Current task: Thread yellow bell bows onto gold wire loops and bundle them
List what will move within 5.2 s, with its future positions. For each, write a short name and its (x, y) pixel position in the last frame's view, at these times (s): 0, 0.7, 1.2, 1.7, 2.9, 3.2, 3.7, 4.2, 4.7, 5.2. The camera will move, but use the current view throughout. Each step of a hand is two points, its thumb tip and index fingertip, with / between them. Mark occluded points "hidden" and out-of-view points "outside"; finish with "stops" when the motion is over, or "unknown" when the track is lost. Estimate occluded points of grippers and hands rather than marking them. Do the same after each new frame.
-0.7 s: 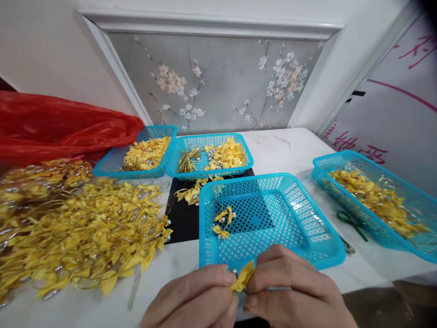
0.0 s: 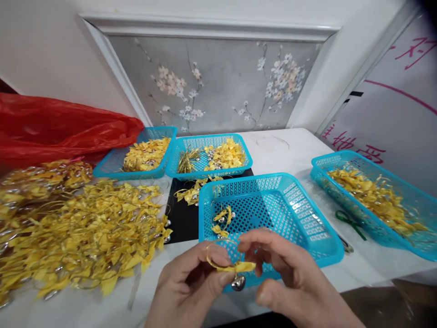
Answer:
yellow bell bow with gold loop: (238, 270) (238, 265) (235, 268) (233, 257) (234, 254) (232, 253) (228, 249) (230, 248) (227, 245) (229, 243)
left hand: (234, 268)/(230, 275) (236, 259)/(236, 271) (231, 252)/(230, 281) (229, 249)/(229, 265) (224, 254)/(226, 262) (224, 253)/(226, 263) (221, 246)/(223, 258) (224, 256)/(229, 263) (225, 242)/(223, 258) (223, 242)/(223, 251)
right hand: (252, 293)/(242, 248) (242, 258)/(240, 280) (238, 255)/(240, 275) (238, 269)/(236, 278) (234, 259)/(237, 276) (234, 257)/(236, 273) (249, 242)/(246, 248) (239, 263)/(224, 269) (238, 260)/(233, 258) (240, 247)/(242, 275)

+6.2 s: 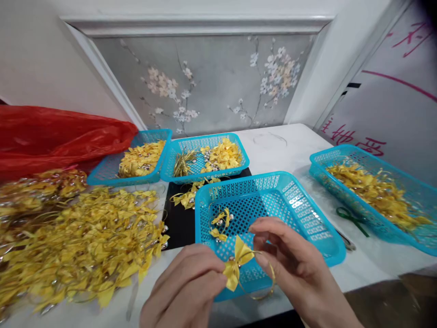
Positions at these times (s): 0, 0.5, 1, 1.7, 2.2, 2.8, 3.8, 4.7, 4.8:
yellow bell bow with gold loop: (237, 262) (242, 266) (236, 264) (235, 267) (233, 271) (234, 268) (222, 251) (202, 249) (203, 249)
left hand: (210, 279)/(230, 289) (213, 263)/(213, 245) (230, 267)/(229, 262) (229, 267)/(226, 269) (223, 255)/(223, 256) (229, 256)/(227, 278) (214, 249)/(210, 255) (180, 262)/(188, 269) (181, 262)/(190, 270)
right hand: (258, 252)/(254, 232) (265, 260)/(247, 268) (264, 263)/(245, 267) (247, 268)/(249, 278) (243, 264)/(248, 284) (241, 256)/(244, 282) (239, 251)/(234, 256) (249, 263)/(244, 269) (249, 263)/(243, 269)

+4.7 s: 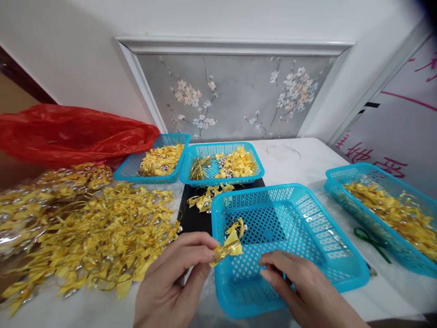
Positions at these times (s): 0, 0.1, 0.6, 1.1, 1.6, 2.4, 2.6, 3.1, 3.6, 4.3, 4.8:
yellow bell bow with gold loop: (227, 248) (228, 248) (230, 245) (197, 207) (214, 198) hidden hidden hidden hidden hidden hidden
yellow bell bow with gold loop: (240, 238) (240, 238) (240, 238) (240, 238) (240, 238) (249, 269) (253, 269) (260, 251) (253, 240) (259, 256) (257, 246)
large, nearly empty blue plastic basket: (285, 241) (285, 241) (284, 243) (284, 250) (291, 249) (294, 251) stops
left hand: (205, 257)/(216, 265) (206, 257)/(218, 265) (205, 258)/(223, 264) (191, 213)/(189, 212) (213, 207)/(214, 199) (232, 262)/(241, 253) (253, 267)/(259, 280) (251, 238)/(253, 236) (250, 242)/(248, 257) (255, 245)/(253, 263) (258, 248)/(259, 259)
right hand: (266, 270)/(259, 275) (265, 270)/(259, 276) (262, 302)/(253, 282) (265, 321)/(255, 305) (274, 278)/(267, 278) (270, 268)/(270, 295) (266, 266)/(269, 289) (267, 255)/(265, 250) (259, 253)/(260, 250) (263, 250)/(260, 246) (262, 252)/(261, 234)

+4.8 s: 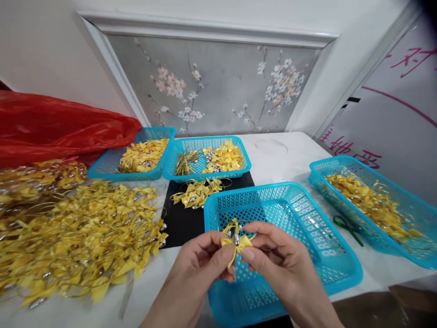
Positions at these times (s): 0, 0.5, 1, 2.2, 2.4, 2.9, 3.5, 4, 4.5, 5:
yellow bell bow with gold loop: (236, 243) (240, 249) (233, 255) (240, 267) (240, 268) (238, 274) (240, 263) (235, 267) (235, 260) (235, 269)
left hand: (237, 245)/(239, 255) (238, 246)/(236, 266) (229, 246)/(233, 263) (243, 271)/(242, 253) (245, 276)/(239, 259) (249, 296)/(240, 252) (231, 258)/(233, 269) (230, 252)/(225, 265) (231, 255)/(230, 271) (233, 259)/(235, 279)
right hand: (242, 249)/(241, 231) (249, 248)/(242, 240) (257, 263)/(241, 268) (245, 254)/(251, 279) (242, 256)/(253, 279) (244, 262)/(251, 285) (235, 276)/(241, 254) (235, 281)/(227, 263) (231, 273)/(236, 260) (232, 268)/(234, 276)

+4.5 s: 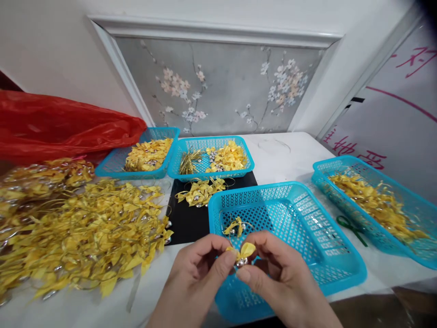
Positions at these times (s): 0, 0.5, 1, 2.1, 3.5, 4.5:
yellow bell bow with gold loop: (241, 255) (241, 263) (245, 261) (250, 264) (242, 256) (241, 254)
left hand: (236, 250)/(236, 265) (239, 254)/(241, 273) (244, 250)/(239, 252) (239, 256)/(244, 258) (241, 245)/(247, 268) (240, 247)/(238, 261)
right hand: (237, 267)/(241, 255) (238, 262)/(240, 270) (249, 246)/(252, 264) (254, 251)/(259, 268) (248, 260)/(242, 274) (248, 257)/(247, 262)

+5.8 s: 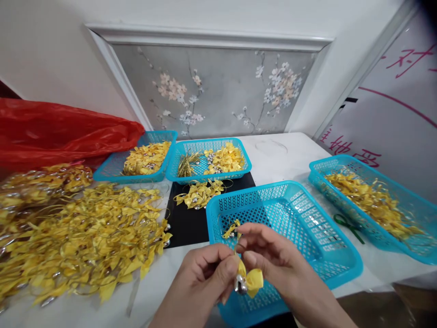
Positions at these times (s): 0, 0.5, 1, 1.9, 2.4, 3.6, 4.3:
yellow bell bow with gold loop: (246, 279) (212, 265) (198, 261) (200, 263) (221, 267) (219, 266) (229, 273)
left hand: (240, 251)/(235, 289) (225, 247)/(221, 274) (214, 244)/(210, 270) (210, 234)/(207, 260) (215, 239)/(215, 273) (209, 249)/(222, 248) (222, 257)/(222, 270)
right hand: (245, 251)/(238, 234) (258, 241)/(249, 232) (247, 257)/(238, 246) (234, 265)/(219, 254) (234, 270)/(231, 273) (232, 260)/(232, 285) (237, 252)/(239, 273)

